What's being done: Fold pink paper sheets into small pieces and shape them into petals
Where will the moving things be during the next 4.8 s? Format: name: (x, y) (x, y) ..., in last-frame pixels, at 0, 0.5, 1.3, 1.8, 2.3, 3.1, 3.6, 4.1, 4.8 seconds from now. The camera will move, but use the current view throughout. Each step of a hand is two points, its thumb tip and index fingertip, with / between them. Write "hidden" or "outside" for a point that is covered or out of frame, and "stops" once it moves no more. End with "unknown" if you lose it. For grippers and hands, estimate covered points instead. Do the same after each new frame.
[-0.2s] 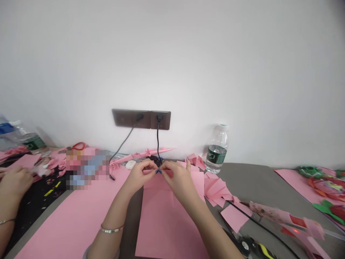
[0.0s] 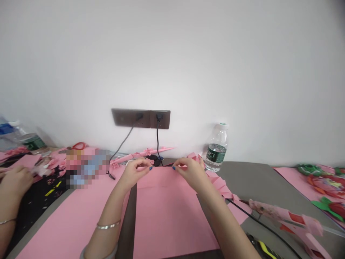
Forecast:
creased pink paper sheet: (170, 212) (168, 210) (173, 189) (176, 191) (172, 200) (174, 184) (179, 179) (172, 178) (178, 154)
left hand: (151, 167)/(152, 168) (150, 166)/(149, 167) (140, 157)/(139, 158) (145, 167)/(144, 146) (141, 159)/(143, 158) (138, 154)/(142, 153) (150, 162)/(151, 155) (149, 162)/(149, 155) (146, 160)/(147, 160)
right hand: (177, 166)/(174, 170) (189, 162)/(192, 169) (184, 157)/(180, 155) (187, 152)/(182, 155) unknown

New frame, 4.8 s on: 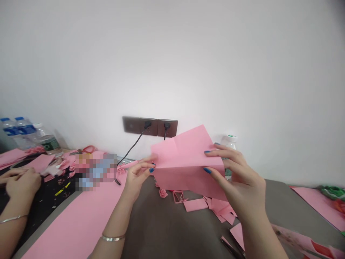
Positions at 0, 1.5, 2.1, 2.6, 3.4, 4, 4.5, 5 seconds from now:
creased pink paper sheet: (186, 164) (175, 236) (182, 234) (184, 227) (199, 181) (197, 209) (197, 216) (177, 173)
left hand: (153, 168)/(154, 167) (166, 205)/(162, 209) (166, 206)/(156, 208) (173, 195)/(163, 203) (156, 179)/(158, 194) (155, 168)/(162, 170) (156, 173)/(161, 176) (155, 180)/(158, 165)
right hand: (209, 165)/(211, 171) (174, 205)/(172, 207) (189, 185)/(197, 189) (189, 173)/(194, 179) (233, 155)/(229, 163) (223, 164)/(220, 171) (230, 184)/(223, 192) (222, 158)/(212, 166)

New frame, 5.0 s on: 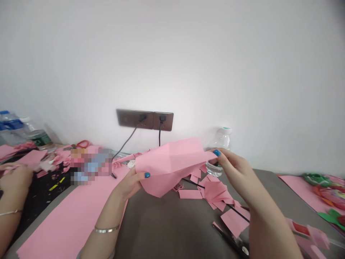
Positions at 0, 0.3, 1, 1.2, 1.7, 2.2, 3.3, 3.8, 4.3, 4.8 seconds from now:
creased pink paper sheet: (171, 165) (173, 164) (175, 175) (176, 180) (177, 208) (175, 220) (173, 204) (173, 210) (189, 189) (162, 169)
left hand: (150, 173)/(153, 159) (148, 175)/(150, 161) (154, 167)/(154, 168) (148, 165)/(148, 168) (159, 180)/(160, 187) (163, 187)/(161, 195) (157, 177)/(152, 187) (160, 183)/(148, 189) (150, 176)/(153, 185) (132, 154)/(135, 153)
right hand: (215, 150)/(206, 157) (226, 149)/(201, 154) (197, 160)/(191, 159) (198, 159)/(192, 158) (194, 172)/(187, 182) (176, 183)/(169, 188) (193, 162)/(188, 164) (182, 169)/(183, 176) (203, 156)/(201, 163) (190, 159)/(181, 162)

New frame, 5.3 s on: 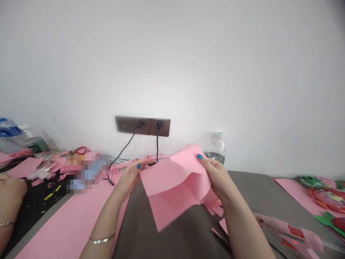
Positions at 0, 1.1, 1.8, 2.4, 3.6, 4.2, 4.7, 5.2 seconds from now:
creased pink paper sheet: (175, 186) (175, 155) (174, 151) (187, 147) (173, 187) (149, 188) (145, 187) (195, 173)
left hand: (143, 165)/(151, 161) (153, 167)/(143, 149) (150, 169)/(148, 160) (146, 169)/(145, 163) (164, 175)/(171, 169) unknown
right hand: (197, 154)/(196, 167) (197, 156)/(190, 156) (201, 161)/(197, 166) (216, 166)/(221, 179) (220, 158)/(189, 146) (158, 186)/(148, 175) (166, 219)/(144, 184) (212, 169)/(203, 161)

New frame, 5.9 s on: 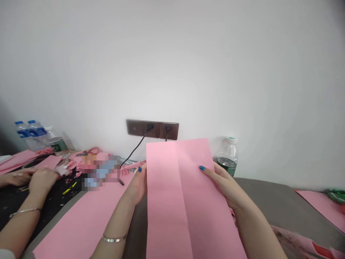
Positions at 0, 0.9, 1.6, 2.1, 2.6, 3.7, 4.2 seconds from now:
creased pink paper sheet: (186, 205) (189, 221) (190, 225) (185, 225) (186, 225) (197, 217) (183, 209)
right hand: (200, 164)/(194, 158) (200, 169)/(199, 172) (190, 174)/(186, 173) (177, 182)/(172, 187) (186, 182)/(183, 186) (200, 166)/(204, 176) (200, 161)/(194, 167)

